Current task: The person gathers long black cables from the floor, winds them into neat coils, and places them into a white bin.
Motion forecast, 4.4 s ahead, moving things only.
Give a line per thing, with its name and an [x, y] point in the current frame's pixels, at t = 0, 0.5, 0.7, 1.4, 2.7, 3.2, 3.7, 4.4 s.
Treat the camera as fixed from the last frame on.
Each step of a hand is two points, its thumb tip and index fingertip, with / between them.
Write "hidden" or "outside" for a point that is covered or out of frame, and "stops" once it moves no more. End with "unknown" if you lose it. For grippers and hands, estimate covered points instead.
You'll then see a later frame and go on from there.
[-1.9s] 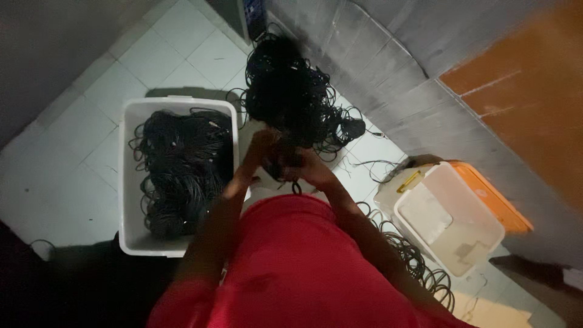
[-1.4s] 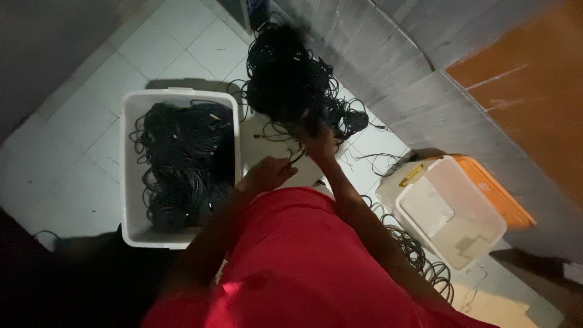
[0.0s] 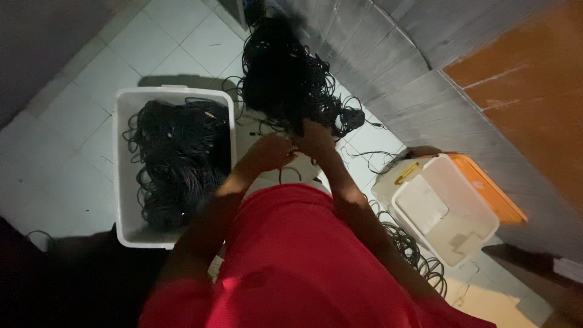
black cable coil with silver connector: [301, 132] [308, 159] [313, 162] [295, 154] [296, 143] [294, 149] [289, 143] [308, 101]
left hand: [297, 157]/[294, 150] [300, 156]/[303, 142] [296, 154]/[294, 145] [280, 112]/[281, 122] [256, 102]/[262, 95] [283, 112]/[283, 111] [296, 136]/[299, 129] [283, 153]/[280, 138]
right hand: [292, 137]/[305, 127] [297, 133]/[291, 146] [303, 167]/[302, 158] [294, 156]/[292, 148] [295, 157]/[303, 142] [294, 156]/[295, 148] [293, 164]/[289, 146] [301, 117]/[307, 97]

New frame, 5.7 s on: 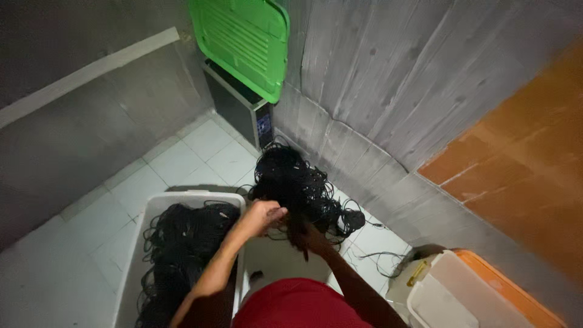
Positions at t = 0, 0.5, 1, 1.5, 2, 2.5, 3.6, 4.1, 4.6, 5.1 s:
black cable coil with silver connector: [300, 231] [290, 242] [307, 193] [294, 250] [299, 213] [305, 191] [295, 255] [291, 247] [310, 178] [289, 203]
left hand: [286, 210]/[275, 215] [288, 200]/[280, 207] [296, 251]/[293, 254] [275, 228]/[280, 219] [281, 218]/[276, 224] [280, 245]/[279, 242] [269, 209]/[272, 210] [268, 224]/[271, 224] [291, 263]/[285, 251] [300, 245]/[297, 244]
right hand: [292, 238]/[293, 227] [295, 242]/[288, 228] [293, 208]/[298, 189] [291, 238]/[283, 225] [304, 228]/[299, 209] [289, 201]/[295, 186] [294, 258]/[290, 245] [296, 256]/[289, 232] [298, 182]/[299, 176] [284, 211]/[284, 206]

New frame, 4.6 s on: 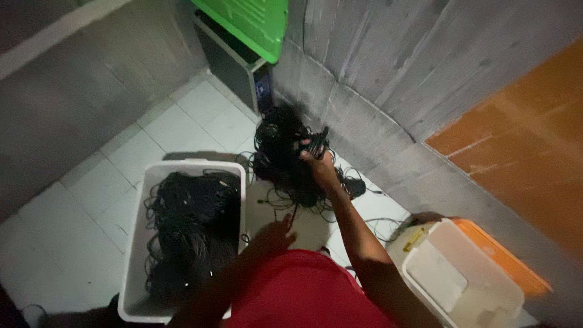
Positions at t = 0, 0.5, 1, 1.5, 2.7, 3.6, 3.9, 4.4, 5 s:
black cable coil with silver connector: [315, 148] [293, 174] [295, 222] [292, 205] [302, 207] [316, 157] [317, 191] [292, 216] [300, 180]
left hand: [294, 233]/[288, 220] [306, 218]/[303, 216] [271, 133]/[268, 142] [281, 160]/[280, 176] [310, 197]/[295, 193] [306, 214]/[300, 215] [309, 209]/[304, 204] [295, 184]/[293, 178] [306, 208]/[296, 204]
right hand: [304, 153]/[305, 146] [288, 182]/[287, 176] [292, 220]/[292, 215] [292, 218]/[294, 201] [297, 206]/[291, 201] [305, 162]/[300, 162] [301, 193]/[302, 186] [301, 217]/[299, 207] [296, 186]/[295, 179]

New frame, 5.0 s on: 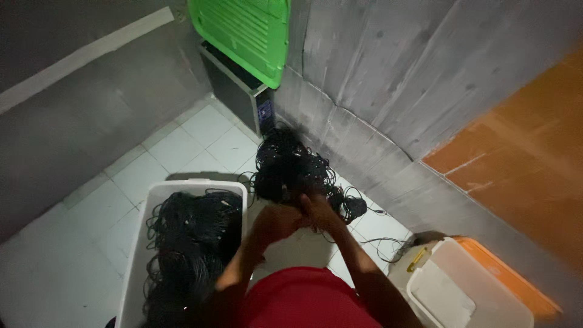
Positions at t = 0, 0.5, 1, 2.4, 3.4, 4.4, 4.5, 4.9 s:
black cable coil with silver connector: [302, 196] [290, 231] [317, 172] [290, 234] [278, 238] [281, 230] [279, 231] [269, 229]
left hand: [307, 223]/[298, 219] [293, 184]/[290, 193] [310, 234]/[303, 233] [282, 206]/[289, 205] [273, 224]/[277, 218] [267, 219]/[268, 215] [263, 221]/[263, 216] [253, 223]/[252, 218]
right hand: [298, 202]/[297, 196] [303, 225]/[300, 219] [306, 186]/[310, 170] [303, 228]/[291, 221] [285, 226]/[277, 220] [278, 205]/[265, 218] [273, 207]/[263, 220] [262, 202]/[257, 218]

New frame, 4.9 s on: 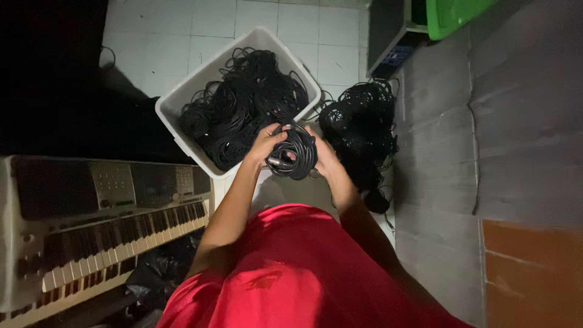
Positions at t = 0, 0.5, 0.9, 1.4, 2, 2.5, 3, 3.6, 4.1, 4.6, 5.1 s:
black cable coil with silver connector: [292, 152] [287, 103] [279, 70] [257, 67] [239, 72] [239, 82] [237, 92] [240, 87] [240, 87] [240, 87] hidden
left hand: [286, 135]/[289, 131] [276, 94]/[276, 94] [266, 75]/[258, 73] [247, 79]/[244, 80] [232, 82]/[231, 83] [241, 87]/[228, 91] [250, 109]/[235, 104] [236, 88]/[221, 88] [273, 85]/[268, 81] [308, 120]/[308, 113] [346, 149]/[348, 142]
right hand: [309, 127]/[293, 135] [290, 109]/[302, 86] [284, 68]/[287, 52] [263, 62]/[258, 47] [243, 71]/[236, 60] [245, 83]/[235, 76] [246, 91]/[237, 84] [250, 91]/[238, 78] [290, 81]/[289, 61] [322, 127]/[331, 111] [361, 169]/[374, 159]

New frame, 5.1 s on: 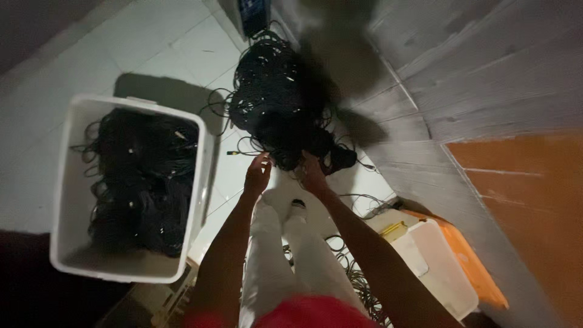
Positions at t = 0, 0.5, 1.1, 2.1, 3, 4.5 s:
loose black cable: hidden hidden [288, 146] [298, 138] [301, 174] [298, 203]
left hand: [270, 163]/[267, 153] [284, 158]/[281, 150] [285, 139]/[279, 129] [301, 133]/[298, 126] [298, 195]/[301, 190] [285, 194]/[285, 216]
right hand: [297, 169]/[302, 151] [308, 166]/[312, 150] [293, 145]/[292, 134] [298, 141]/[299, 135] [307, 181]/[317, 161] [309, 203]/[305, 210]

